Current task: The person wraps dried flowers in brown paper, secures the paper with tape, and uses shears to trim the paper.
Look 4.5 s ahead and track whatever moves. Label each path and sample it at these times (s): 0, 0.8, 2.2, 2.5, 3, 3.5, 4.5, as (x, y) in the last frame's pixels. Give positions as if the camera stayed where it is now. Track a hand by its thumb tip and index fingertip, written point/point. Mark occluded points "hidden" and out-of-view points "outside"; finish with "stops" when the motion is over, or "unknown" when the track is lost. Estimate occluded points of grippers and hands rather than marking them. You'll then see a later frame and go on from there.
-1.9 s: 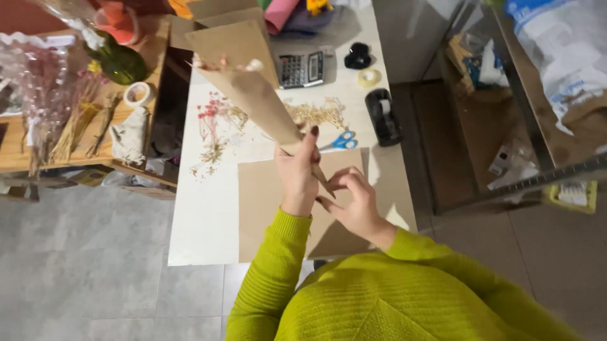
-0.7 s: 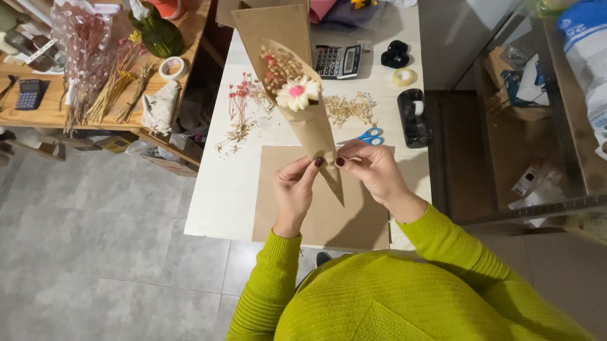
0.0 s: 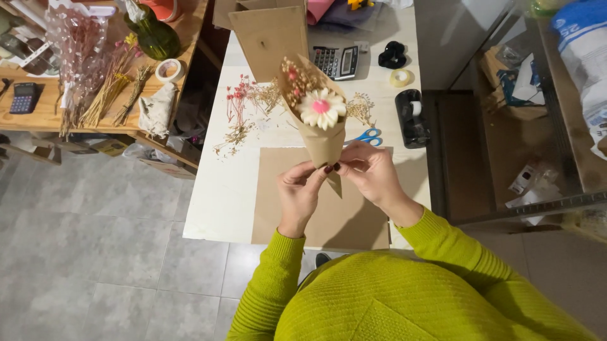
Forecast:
dried flower bouquet in brown paper cone: (321, 128) (334, 126) (324, 127) (331, 132) (334, 122) (340, 143) (328, 91)
left hand: (326, 169)/(326, 161) (331, 170)/(324, 161) (334, 167)/(332, 161) (331, 167)/(329, 159) (332, 162)/(332, 155) (332, 160)/(327, 151) (329, 127)/(322, 116)
right hand: (337, 166)/(335, 160) (340, 163)/(341, 157) (342, 166)/(343, 158) (344, 166)/(347, 153) (341, 161)/(341, 153) (341, 148)/(342, 134) (334, 125)/(332, 116)

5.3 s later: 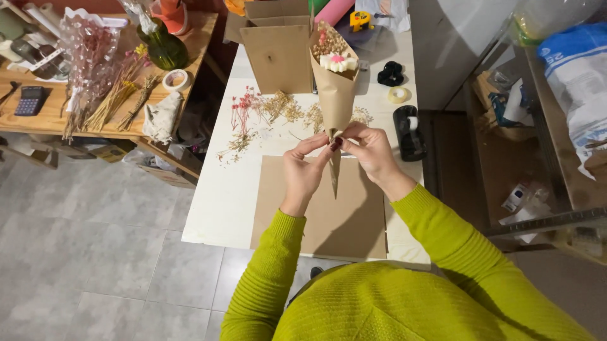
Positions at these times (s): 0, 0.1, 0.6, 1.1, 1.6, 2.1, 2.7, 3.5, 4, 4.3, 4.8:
dried flower bouquet in brown paper cone: (335, 95) (336, 96) (335, 97) (324, 91) (320, 94) (327, 56) outside outside outside outside (289, 1)
left hand: (333, 147)/(331, 136) (332, 147)/(330, 136) (323, 145)/(322, 138) (321, 145)/(320, 139) (314, 145)/(314, 139) (308, 128)/(293, 102) (249, 51)/(250, 42) (251, 23)/(253, 8) (252, 63)/(256, 3) (251, 60)/(258, 7) (186, 34)/(180, 29)
right hand: (339, 142)/(337, 140) (337, 142)/(336, 140) (333, 143)/(335, 136) (332, 139)/(334, 135) (333, 137)/(333, 117) (327, 102)/(318, 48) outside (286, 29)/outside (289, 26)/outside (290, 26)/outside (335, 16)/outside

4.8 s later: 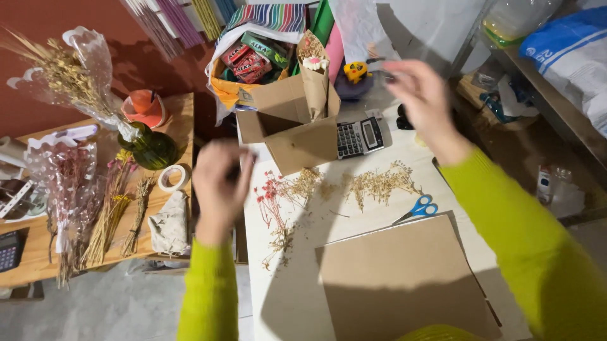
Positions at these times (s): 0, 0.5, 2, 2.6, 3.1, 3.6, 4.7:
brown kraft paper sheet: (403, 282) (403, 282) (406, 272) (403, 259) (407, 266) (407, 268) (403, 251)
left hand: (252, 155)/(247, 153) (272, 316)/(277, 326) outside outside outside outside outside
right hand: (393, 88)/(391, 67) (583, 224)/(577, 225) outside (428, 312)/(423, 315) (413, 338)/(413, 335) outside (417, 298)/(421, 298)

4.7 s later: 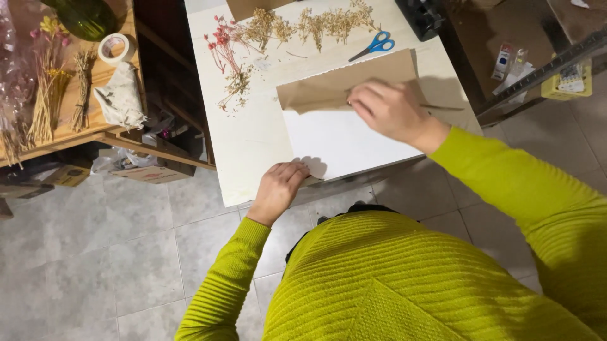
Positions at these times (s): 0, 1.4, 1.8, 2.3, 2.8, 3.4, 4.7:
brown kraft paper sheet: (351, 90) (356, 110) (359, 112) (357, 109) (357, 110) (359, 115) (362, 120)
right hand: (350, 102)/(354, 102) (337, 180)/(334, 163) (335, 174)/(336, 165) (336, 173)/(335, 165) (335, 173)/(334, 165) (339, 178)/(336, 167) (389, 159)/(392, 155)

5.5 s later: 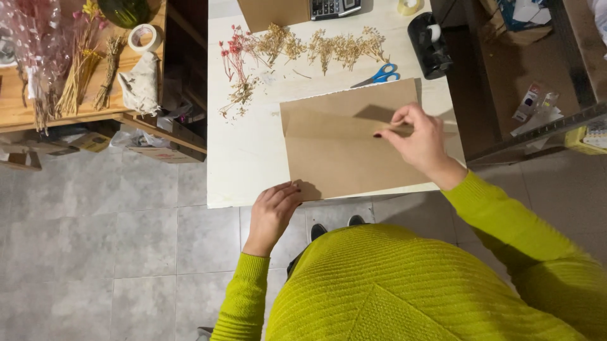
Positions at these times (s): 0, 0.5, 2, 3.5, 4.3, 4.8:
brown kraft paper sheet: (353, 118) (356, 119) (356, 132) (355, 115) (359, 133) (360, 135)
left hand: (298, 201)/(296, 194) (298, 206)/(303, 197) (299, 183)/(295, 183) (301, 190)/(303, 185) stops
right hand: (379, 130)/(394, 122) (388, 144)/(378, 144) (370, 187)/(367, 168) (377, 138)/(383, 134) (371, 182)/(372, 178) (368, 184)/(370, 178)

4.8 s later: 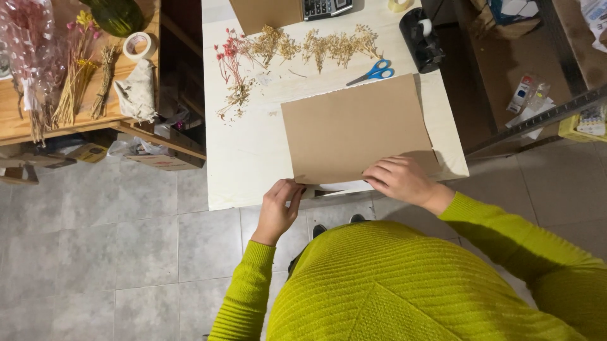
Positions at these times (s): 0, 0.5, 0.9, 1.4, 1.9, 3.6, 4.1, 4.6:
brown kraft paper sheet: (358, 133) (359, 133) (361, 128) (362, 74) (366, 57) (371, 34) (411, 2) outside
left hand: (300, 191)/(300, 186) (301, 195)/(300, 193) (307, 200)/(308, 195) (312, 122)/(300, 104) (317, 125)/(300, 107) (386, 145)/(364, 104) (387, 146)/(365, 105) (385, 142)/(363, 101)
right hand: (367, 181)/(369, 176) (353, 183)/(350, 175) (325, 168)/(326, 164) (334, 37)/(339, 34) outside outside unknown

